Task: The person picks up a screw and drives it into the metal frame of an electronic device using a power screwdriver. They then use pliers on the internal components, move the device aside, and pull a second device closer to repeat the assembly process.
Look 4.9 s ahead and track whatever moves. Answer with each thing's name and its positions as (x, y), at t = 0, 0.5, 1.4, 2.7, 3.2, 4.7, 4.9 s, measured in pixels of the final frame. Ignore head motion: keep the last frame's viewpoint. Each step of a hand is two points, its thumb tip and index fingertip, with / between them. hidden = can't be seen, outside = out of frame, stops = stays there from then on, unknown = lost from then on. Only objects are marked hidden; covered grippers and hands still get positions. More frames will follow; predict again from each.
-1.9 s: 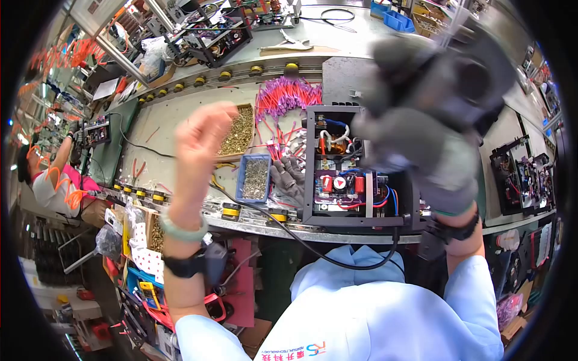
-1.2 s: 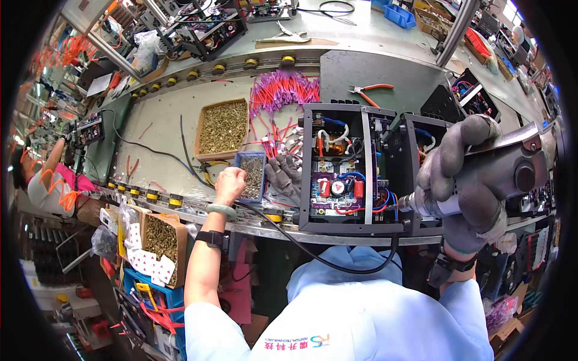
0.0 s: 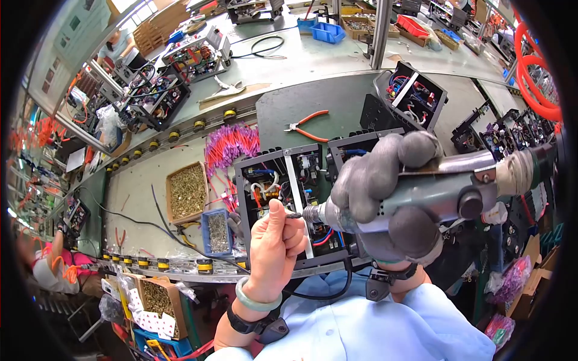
gray pneumatic screwdriver: (443, 195) (441, 205) (455, 96) (327, 55) (335, 57) stops
small silver screw: (285, 215) (290, 214) (321, 169) (286, 151) stops
left hand: (270, 202)/(296, 232) (274, 199)/(302, 227) (266, 179)/(277, 182) (272, 169)/(278, 172) (271, 171)/(277, 174) (253, 167)/(274, 164) (254, 164)/(274, 161)
right hand: (412, 236)/(412, 122) (421, 239)/(410, 143) (425, 113)/(408, 47) (293, 69)/(296, 50) (304, 73)/(298, 52) (304, 77)/(302, 54) (303, 78)/(300, 56)

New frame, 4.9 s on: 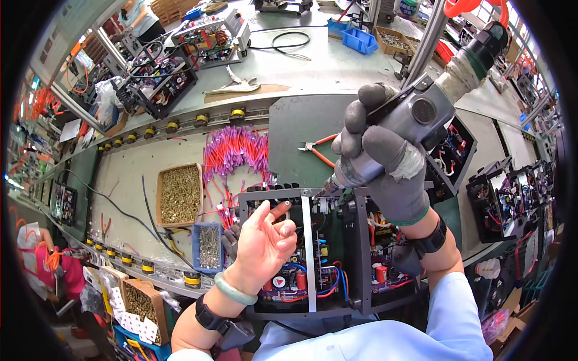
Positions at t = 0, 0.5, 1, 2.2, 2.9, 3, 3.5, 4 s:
gray pneumatic screwdriver: (414, 117) (410, 119) (413, 122) (413, 124) (388, 141) (387, 139) (383, 134) (398, 129)
left hand: (264, 202)/(290, 203) (269, 200)/(290, 202) (275, 204)/(298, 203) (290, 197)/(300, 219) (203, 254)/(201, 252) (211, 253)/(206, 248) (206, 246)/(203, 247) (281, 243)/(274, 241)
right hand: (370, 138)/(365, 92) (364, 139)/(362, 93) (369, 144)/(363, 97) (370, 150)/(363, 97) (374, 150)/(354, 95) (371, 153)/(351, 98) (361, 150)/(345, 102) (369, 146)/(357, 102)

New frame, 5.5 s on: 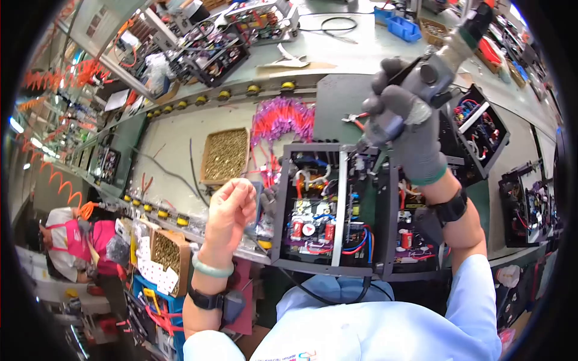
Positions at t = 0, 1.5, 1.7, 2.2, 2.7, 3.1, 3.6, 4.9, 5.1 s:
gray pneumatic screwdriver: (423, 83) (408, 76) (422, 71) (435, 82) (430, 92) (430, 86) (432, 85) (421, 84) (422, 84)
left hand: (241, 182)/(246, 189) (216, 202)/(216, 199) (213, 191)/(211, 190) (298, 153)/(303, 156) (332, 158)/(335, 163) (336, 156)/(338, 162) (327, 156)/(334, 158) (329, 143)/(343, 154) (327, 139)/(328, 165)
right hand: (388, 91)/(384, 65) (384, 89)/(380, 62) (399, 78)/(389, 57) (396, 88)/(398, 60) (383, 105)/(387, 67) (387, 102)/(390, 62) (395, 99)/(393, 62) (384, 102)/(386, 63) (387, 101)/(386, 64)

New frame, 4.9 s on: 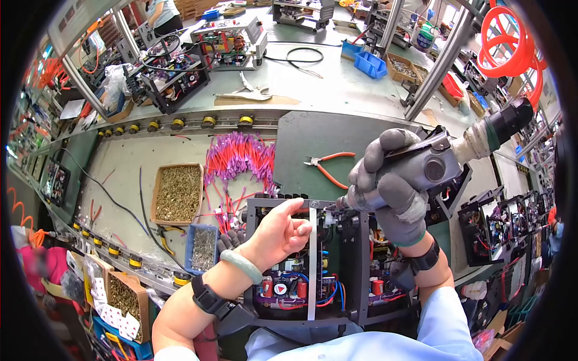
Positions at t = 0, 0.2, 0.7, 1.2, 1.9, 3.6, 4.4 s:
gray pneumatic screwdriver: (424, 167) (425, 167) (427, 167) (427, 169) (388, 149) (332, 130) (364, 137)
left hand: (300, 199)/(312, 209) (298, 196)/(301, 225) (298, 197)/(298, 226) (296, 198)/(293, 228) (292, 194)/(292, 227) (294, 198)/(291, 226) (297, 200)/(306, 211)
right hand: (385, 185)/(388, 134) (391, 186)/(386, 135) (392, 188)/(387, 136) (386, 187)/(386, 138) (338, 170)/(344, 128) (298, 165)/(302, 130) (321, 187)/(308, 155)

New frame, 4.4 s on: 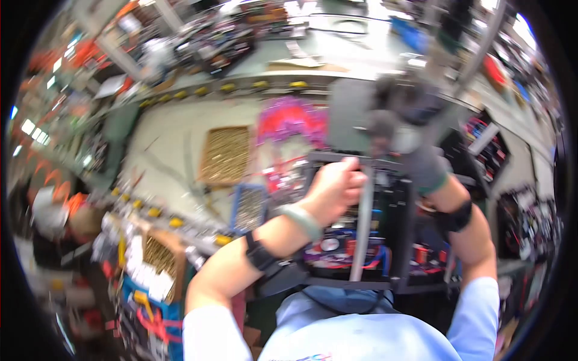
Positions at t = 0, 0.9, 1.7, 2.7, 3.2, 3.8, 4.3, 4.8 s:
gray pneumatic screwdriver: (420, 95) (418, 109) (435, 111) (430, 106) (420, 101) (408, 92) (408, 91) (543, 114)
yellow-handled needle-nose pliers: hidden (203, 192) (187, 192) (339, 183) (339, 180) (341, 179) (341, 179) (329, 191)
left hand: (353, 156)/(361, 168) (203, 199)/(201, 200) (185, 201)/(191, 210) (333, 203)/(325, 192) (334, 197)/(323, 188) (333, 200)/(324, 187) (335, 199)/(323, 190) (316, 217)/(307, 205)
right hand: (380, 139)/(368, 110) (377, 128)/(380, 87) (392, 123)/(393, 88) (396, 116)/(393, 85) (387, 113)/(387, 83) (372, 114)/(370, 86) (371, 112)/(372, 85) (517, 135)/(482, 76)

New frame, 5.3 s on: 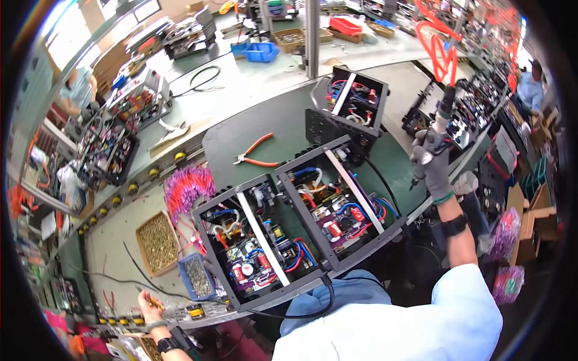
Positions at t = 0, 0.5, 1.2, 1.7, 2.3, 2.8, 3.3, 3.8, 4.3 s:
gray pneumatic screwdriver: (433, 140) (413, 146) (424, 145) (433, 151) (427, 159) (434, 164) (435, 166) (434, 162) (431, 166)
black open-frame electronic device: (257, 242) (257, 242) (135, 254) (112, 287) (74, 284) stops
black open-frame electronic device: (339, 203) (339, 203) (339, 203) (339, 203) (339, 203) (339, 203) (327, 203) (236, 218) (226, 221)
yellow-handled needle-nose pliers: (154, 301) (148, 290) (148, 290) (148, 290) (148, 290) (148, 290) (148, 290) (148, 290) hidden
left hand: (139, 289)/(146, 292) (224, 288)/(214, 270) (109, 251)/(117, 246) (114, 277)/(109, 278) (110, 243)/(102, 236) (356, 248)/(358, 224) (356, 259)/(349, 254) (208, 271)/(206, 247) (186, 283)/(184, 261)
right hand: (415, 148)/(417, 136) (398, 151)/(405, 141) (410, 152)/(414, 140) (416, 158)/(418, 144) (406, 163)/(414, 149) (415, 167)/(421, 153) (416, 170)/(423, 155) (417, 165)/(422, 152) (414, 167)/(419, 153)

